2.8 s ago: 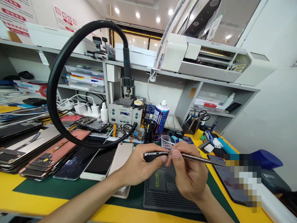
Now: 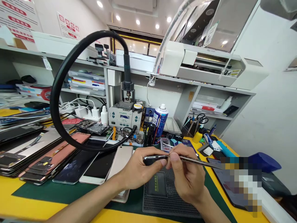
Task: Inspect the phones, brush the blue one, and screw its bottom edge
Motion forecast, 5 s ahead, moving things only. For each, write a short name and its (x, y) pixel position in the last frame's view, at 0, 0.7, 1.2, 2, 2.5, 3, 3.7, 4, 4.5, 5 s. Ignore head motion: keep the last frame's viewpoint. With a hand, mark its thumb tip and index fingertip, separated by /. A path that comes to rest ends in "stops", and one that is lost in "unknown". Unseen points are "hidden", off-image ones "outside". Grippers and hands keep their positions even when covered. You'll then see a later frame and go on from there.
blue smartphone: (155, 159) (154, 159) (154, 160) (153, 162) (153, 166) (153, 167) (146, 150) (146, 151) (145, 149) (144, 149)
thin metal tool: hidden hidden hidden hidden hidden hidden (202, 145) (191, 153) (180, 154) (180, 154)
gray electric screwdriver: hidden hidden hidden hidden hidden hidden (172, 160) (172, 160) (172, 160) (166, 159)
left hand: (167, 161)/(172, 156) (166, 161)/(170, 157) (167, 162)/(171, 157) (164, 165)/(168, 168) (163, 170)/(169, 166) (164, 170)/(168, 167) (158, 151)/(159, 146) (157, 149)/(156, 142) (153, 147)/(153, 137) (149, 160)/(153, 143)
right hand: (173, 158)/(172, 159) (174, 158)/(172, 158) (174, 157)/(172, 158) (166, 162)/(163, 161) (164, 167)/(163, 167) (165, 167)/(163, 169) (187, 143)/(192, 150) (182, 154)/(182, 152) (179, 148)/(179, 148) (168, 163)/(170, 161)

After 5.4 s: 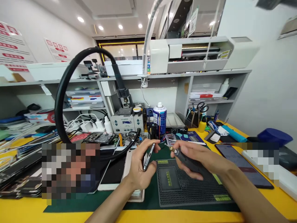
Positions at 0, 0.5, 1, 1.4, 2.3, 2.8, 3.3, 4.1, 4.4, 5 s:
gray electric screwdriver: (189, 162) (190, 180) (187, 185) (187, 177) (188, 174) stops
right hand: (180, 149)/(175, 156) (171, 161)/(169, 173) (172, 170)/(163, 177) (177, 167)/(165, 168) (177, 165)/(164, 163) (177, 165)/(164, 161) (177, 164)/(165, 159) stops

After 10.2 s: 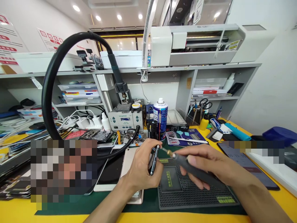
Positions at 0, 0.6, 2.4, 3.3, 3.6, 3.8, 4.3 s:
blue smartphone: (154, 160) (148, 152) (155, 163) stops
gray electric screwdriver: (195, 170) (189, 165) (189, 157) (185, 156) stops
left hand: (157, 161)/(163, 145) (138, 139)/(140, 128) (159, 137)/(158, 153) (158, 137)/(160, 152) (159, 137)/(160, 155) stops
right hand: (187, 158)/(171, 155) (169, 155)/(170, 155) (183, 142)/(175, 154) (175, 153)/(172, 156) stops

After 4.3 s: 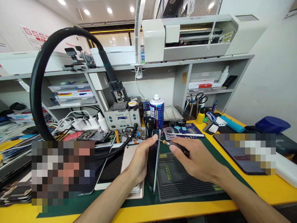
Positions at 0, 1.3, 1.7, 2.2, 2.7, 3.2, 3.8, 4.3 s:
gray electric screwdriver: (181, 149) (180, 150) (180, 150) (179, 155) (179, 157) (178, 160) (178, 161) (189, 177)
left hand: (157, 135)/(157, 153) (157, 135)/(157, 153) (158, 135)/(158, 151) (158, 137)/(157, 150) (159, 137)/(156, 146) (158, 137)/(157, 145) (158, 138)/(156, 146) (159, 138)/(157, 150)
right hand: (172, 148)/(171, 152) (171, 149)/(165, 148) (170, 148)/(166, 148) (169, 154)/(167, 156) (168, 158)/(167, 159) (166, 162)/(169, 166) (167, 159)/(175, 172) (168, 153)/(176, 173)

